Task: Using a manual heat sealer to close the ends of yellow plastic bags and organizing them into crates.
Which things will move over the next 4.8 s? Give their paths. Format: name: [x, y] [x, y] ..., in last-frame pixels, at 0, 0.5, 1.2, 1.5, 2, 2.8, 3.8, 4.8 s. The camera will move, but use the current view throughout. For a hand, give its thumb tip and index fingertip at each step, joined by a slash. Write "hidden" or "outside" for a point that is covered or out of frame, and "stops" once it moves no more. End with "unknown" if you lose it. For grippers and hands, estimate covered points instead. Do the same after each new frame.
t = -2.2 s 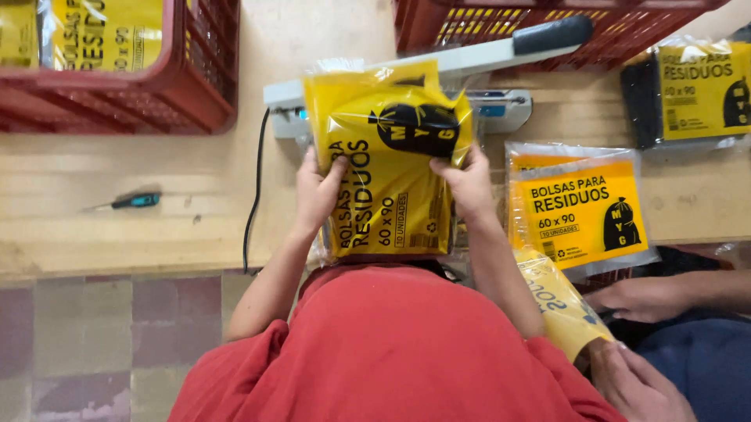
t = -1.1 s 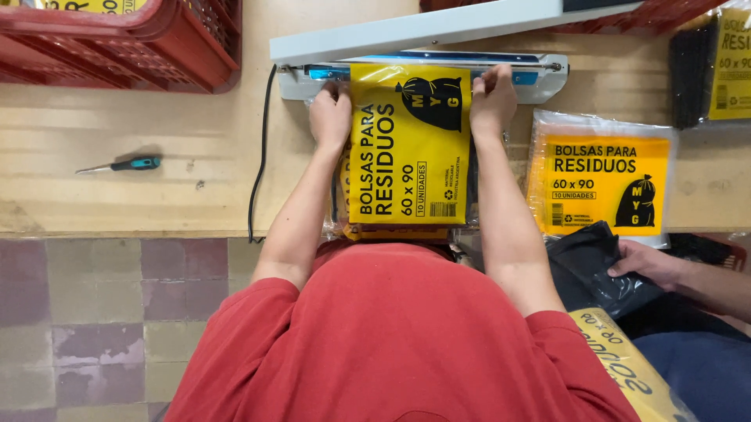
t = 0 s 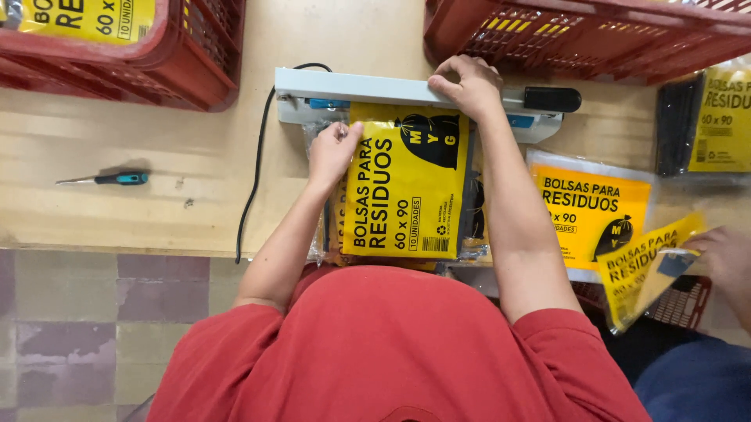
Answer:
yellow 60x90 garbage bag pack: [407, 182] [408, 180] [407, 182] [410, 179] [376, 206] hidden hidden hidden
yellow 60x90 garbage bag pack: [337, 217] [337, 217] [337, 217] [337, 217] [337, 217] [337, 217] [411, 185] [412, 182]
gray heat sealer lever with black handle: [428, 90] [426, 94] [428, 87] [450, 82] [466, 76] [466, 76] [466, 76] [427, 89]
left hand: [359, 124]/[350, 144] [382, 148]/[366, 149] [384, 156]/[364, 147] [377, 150]/[368, 145] [351, 198]/[341, 181] [188, 103]/[186, 110] [357, 121]/[355, 127] [344, 117]/[347, 137]
right hand: [430, 78]/[436, 74] [430, 79]/[435, 78] [429, 74]/[436, 73] [451, 50]/[448, 47] [376, 144]/[405, 151] [464, 172]/[481, 160] [492, 122]/[491, 121] [427, 79]/[436, 79]

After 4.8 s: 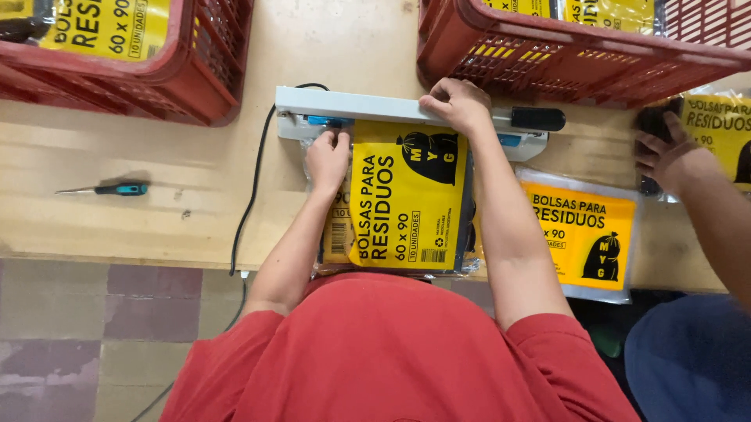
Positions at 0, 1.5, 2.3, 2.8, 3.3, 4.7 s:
yellow 60x90 garbage bag pack: [406, 196] [421, 206] [397, 251] [114, 159] outside hidden
gray heat sealer lever with black handle: [420, 109] [453, 93] stops
left hand: [341, 134]/[343, 153] [371, 166]/[364, 177] [360, 234]/[349, 218] outside/[10, 138] outside [403, 202]/[400, 205]
right hand: [420, 100]/[429, 100] [441, 72]/[438, 73] [403, 191]/[410, 194] [497, 177]/[499, 171] [452, 163]/[459, 170] outside/[551, 1]

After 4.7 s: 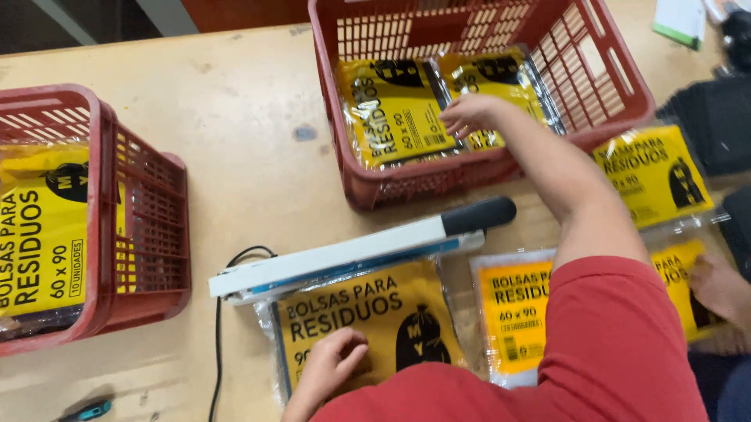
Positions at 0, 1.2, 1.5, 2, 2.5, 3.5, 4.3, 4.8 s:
yellow 60x90 garbage bag pack: [498, 94] [478, 65] [451, 241] [362, 358] [362, 331] [360, 334] [354, 342] [353, 349]
left hand: [364, 345]/[364, 347] [363, 336]/[362, 327] [326, 332]/[287, 274] [314, 313]/[311, 311] [291, 288]/[298, 288] [280, 288]/[293, 300] [331, 334]/[327, 327] [329, 336]/[328, 328]
right hand: [440, 118]/[441, 120] [496, 27]/[513, 31] [520, 284]/[558, 294] [410, 299]/[409, 292] [414, 239]/[424, 239] [360, 232]/[372, 226] stops

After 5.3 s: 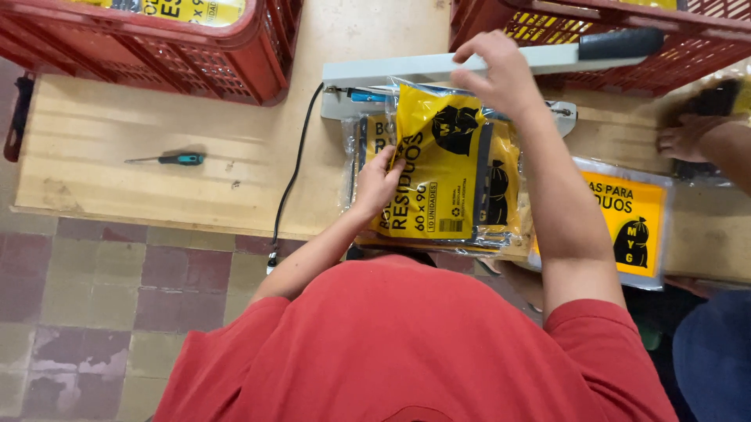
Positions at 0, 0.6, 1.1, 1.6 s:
yellow 60x90 garbage bag pack: [434, 166] [331, 126] [178, 48] outside
gray heat sealer lever with black handle: [493, 61] [474, 61] stops
left hand: [402, 161]/[403, 151] [258, 135]/[268, 115] unknown
right hand: [454, 71]/[457, 64] [414, 122]/[445, 108] [535, 176]/[533, 177] [485, 180]/[479, 187]

